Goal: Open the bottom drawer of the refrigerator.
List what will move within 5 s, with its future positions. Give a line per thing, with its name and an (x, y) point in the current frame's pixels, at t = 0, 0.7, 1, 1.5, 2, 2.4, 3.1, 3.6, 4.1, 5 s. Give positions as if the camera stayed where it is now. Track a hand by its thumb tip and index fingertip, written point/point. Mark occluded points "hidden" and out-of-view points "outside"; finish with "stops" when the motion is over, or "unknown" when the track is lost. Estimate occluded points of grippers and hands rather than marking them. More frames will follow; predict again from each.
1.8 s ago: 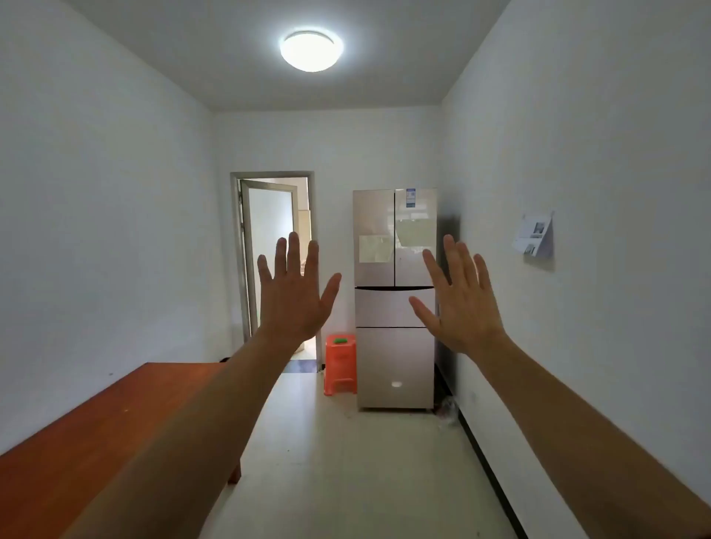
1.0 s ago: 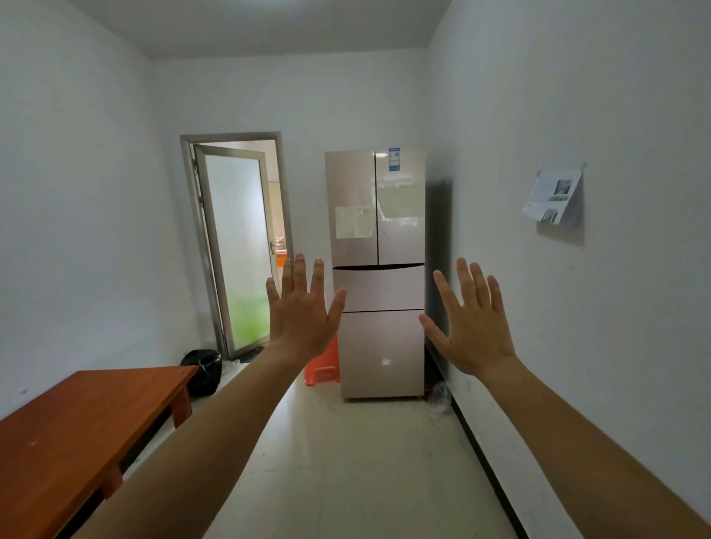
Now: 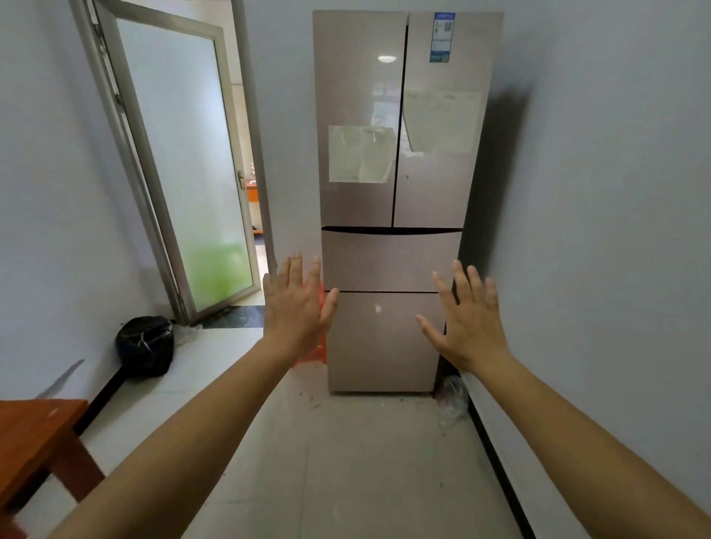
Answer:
brown refrigerator door with white lining: (391, 262) (391, 262) (391, 262) (391, 265) (395, 268) (399, 280) (459, 309) (494, 313) (504, 313) (484, 293)
left hand: (336, 287)/(315, 256) (345, 239)/(332, 222) (345, 238)/(328, 227) (338, 229)/(325, 230) (339, 237)/(327, 237) (341, 239)/(347, 257) (451, 263)/(447, 262) (470, 274)/(492, 258) (483, 277)/(505, 258) (374, 266)/(364, 260)
right hand: (420, 314)/(439, 274) (388, 239)/(398, 222) (375, 244)/(380, 228) (361, 248)/(370, 236) (365, 248)/(371, 240) (386, 249)/(391, 252) (471, 277)/(475, 274) (520, 295)/(534, 273) (530, 290)/(552, 279) (401, 264)/(409, 265)

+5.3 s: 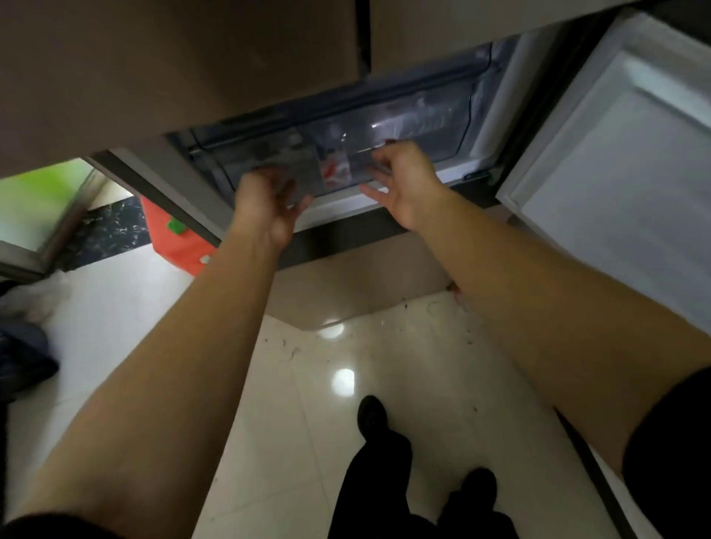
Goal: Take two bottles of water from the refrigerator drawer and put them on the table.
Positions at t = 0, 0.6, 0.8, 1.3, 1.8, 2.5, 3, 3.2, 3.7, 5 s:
clear plastic refrigerator drawer: (339, 144) (337, 148) (348, 152) (349, 154) (379, 211) (389, 253) (380, 245) stops
clear water bottle with white cap: hidden hidden hidden hidden (322, 173) (322, 173) (330, 212) (336, 211) (335, 209) (258, 434)
clear water bottle with white cap: hidden hidden hidden hidden hidden hidden (414, 227) (414, 230) (413, 226) (595, 270)
left hand: (283, 179)/(285, 170) (234, 130)/(270, 136) (268, 136)/(284, 141) (280, 142)/(285, 142) (303, 223)/(303, 236) (321, 264)/(332, 313) (332, 249)/(297, 217) (337, 261)/(299, 219) (326, 241)/(300, 208) unknown
right hand: (374, 161)/(367, 151) (396, 96)/(377, 113) (382, 103)/(377, 118) (374, 115)/(370, 122) (412, 190)/(400, 200) (433, 236)/(432, 276) (408, 242)/(395, 212) (412, 251)/(394, 215) (412, 254)/(395, 220) (648, 221)/(685, 73)

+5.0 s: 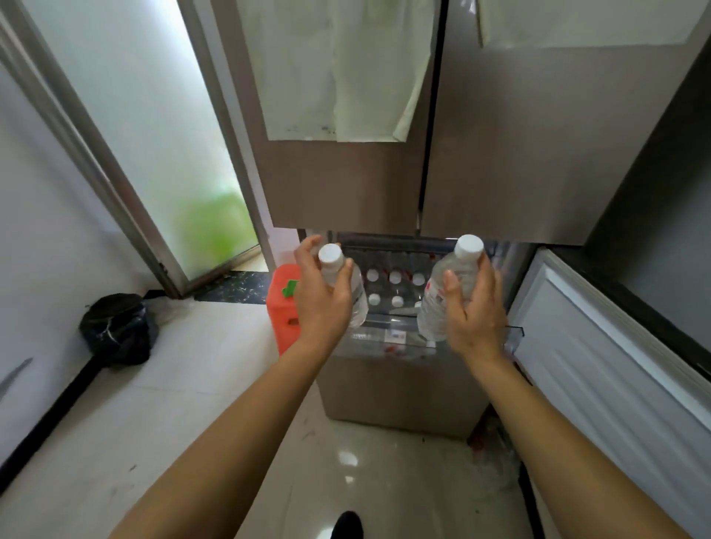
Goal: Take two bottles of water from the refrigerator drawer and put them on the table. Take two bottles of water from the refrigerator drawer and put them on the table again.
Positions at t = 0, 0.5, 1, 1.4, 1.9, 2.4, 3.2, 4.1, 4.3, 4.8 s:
clear water bottle with white cap: (344, 289) outside hidden hidden hidden hidden hidden hidden hidden hidden
clear water bottle with white cap: (449, 291) (208, 462) hidden hidden hidden hidden hidden hidden hidden hidden
left hand: (351, 262)/(328, 239) outside unknown
right hand: (450, 271)/(474, 248) (169, 463)/(200, 374) unknown

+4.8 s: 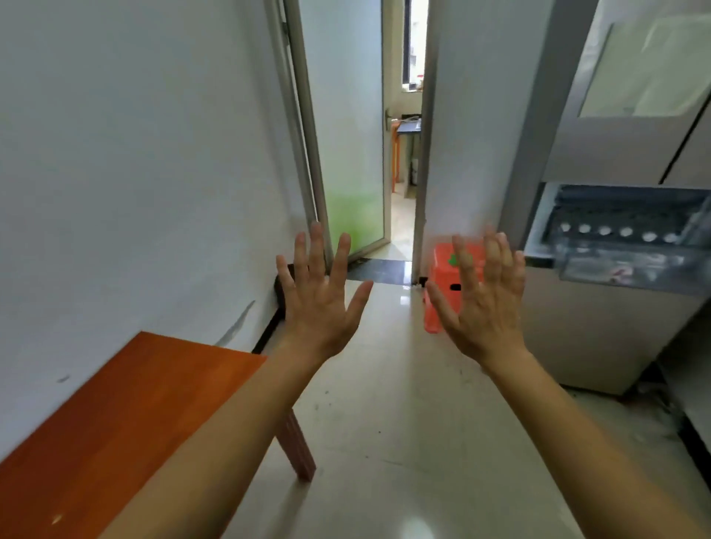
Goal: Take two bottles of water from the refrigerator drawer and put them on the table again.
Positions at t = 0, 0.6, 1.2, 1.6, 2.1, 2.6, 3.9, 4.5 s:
clear water bottle with white cap: (611, 268) (611, 268) (611, 268) (611, 268) (612, 271) (603, 279) (605, 260) (627, 215)
clear water bottle with white cap: hidden hidden (644, 250) (644, 250) (645, 247) (635, 261) (701, 231) (705, 206)
left hand: (365, 279)/(341, 233) (593, 230)/(582, 193) (677, 226)/(659, 197) (660, 223)/(638, 209) (644, 250)/(629, 254) (621, 267)/(606, 258) (616, 258)/(606, 248) (658, 214)/(637, 198)
right hand: (433, 283)/(465, 232) (657, 246)/(692, 214) outside (707, 232)/outside (669, 250)/(666, 248) (661, 266)/(655, 252) (689, 232)/outside (693, 214)/(703, 196)

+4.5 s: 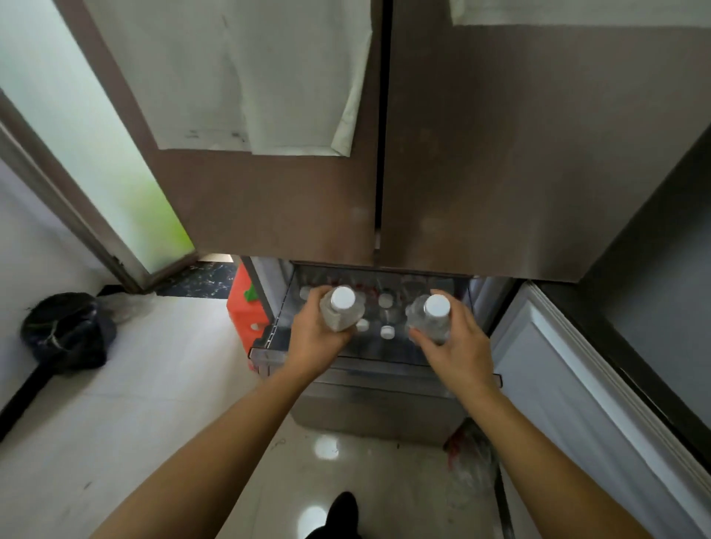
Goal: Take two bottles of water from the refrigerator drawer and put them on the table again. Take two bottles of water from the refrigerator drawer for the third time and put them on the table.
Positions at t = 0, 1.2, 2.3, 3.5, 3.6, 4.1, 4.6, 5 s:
clear water bottle with white cap: (429, 318) outside hidden hidden hidden hidden hidden hidden
right hand: (410, 332)/(434, 293) outside unknown

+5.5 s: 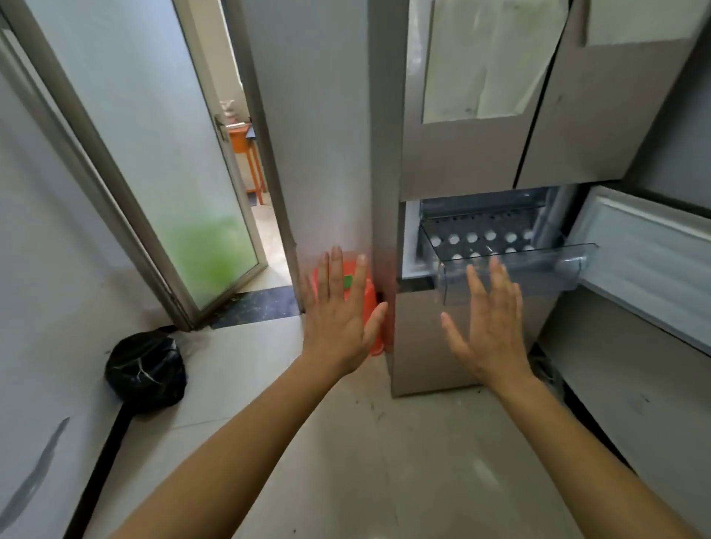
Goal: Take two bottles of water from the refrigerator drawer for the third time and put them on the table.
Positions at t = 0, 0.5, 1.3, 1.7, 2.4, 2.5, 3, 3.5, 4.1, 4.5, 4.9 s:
clear water bottle with white cap: hidden hidden hidden (475, 242) (475, 239) (477, 237) (497, 219) (498, 238) (483, 242) (486, 214) (474, 232)
clear water bottle with white cap: hidden hidden (520, 216) (513, 222) (515, 234) (518, 230) (549, 214) (541, 225) (528, 229) (528, 211) (490, 216)
left hand: (382, 303)/(358, 257) (499, 250)/(481, 224) (505, 247)/(489, 227) (483, 248)/(472, 231) (490, 251)/(484, 245) (490, 250)/(485, 243) (505, 214)/(499, 215) (502, 227)/(488, 227) (498, 249)/(475, 236) (498, 221)/(476, 202) (484, 236)/(466, 218)
right hand: (445, 318)/(474, 267) (570, 277)/(597, 252) (547, 236)/(548, 226) (514, 241)/(510, 233) (517, 265)/(507, 259) (517, 262)/(509, 254) (545, 211)/(546, 210) (531, 232)/(533, 217) (513, 239)/(530, 211) (519, 227)/(516, 204) (484, 231)/(482, 199)

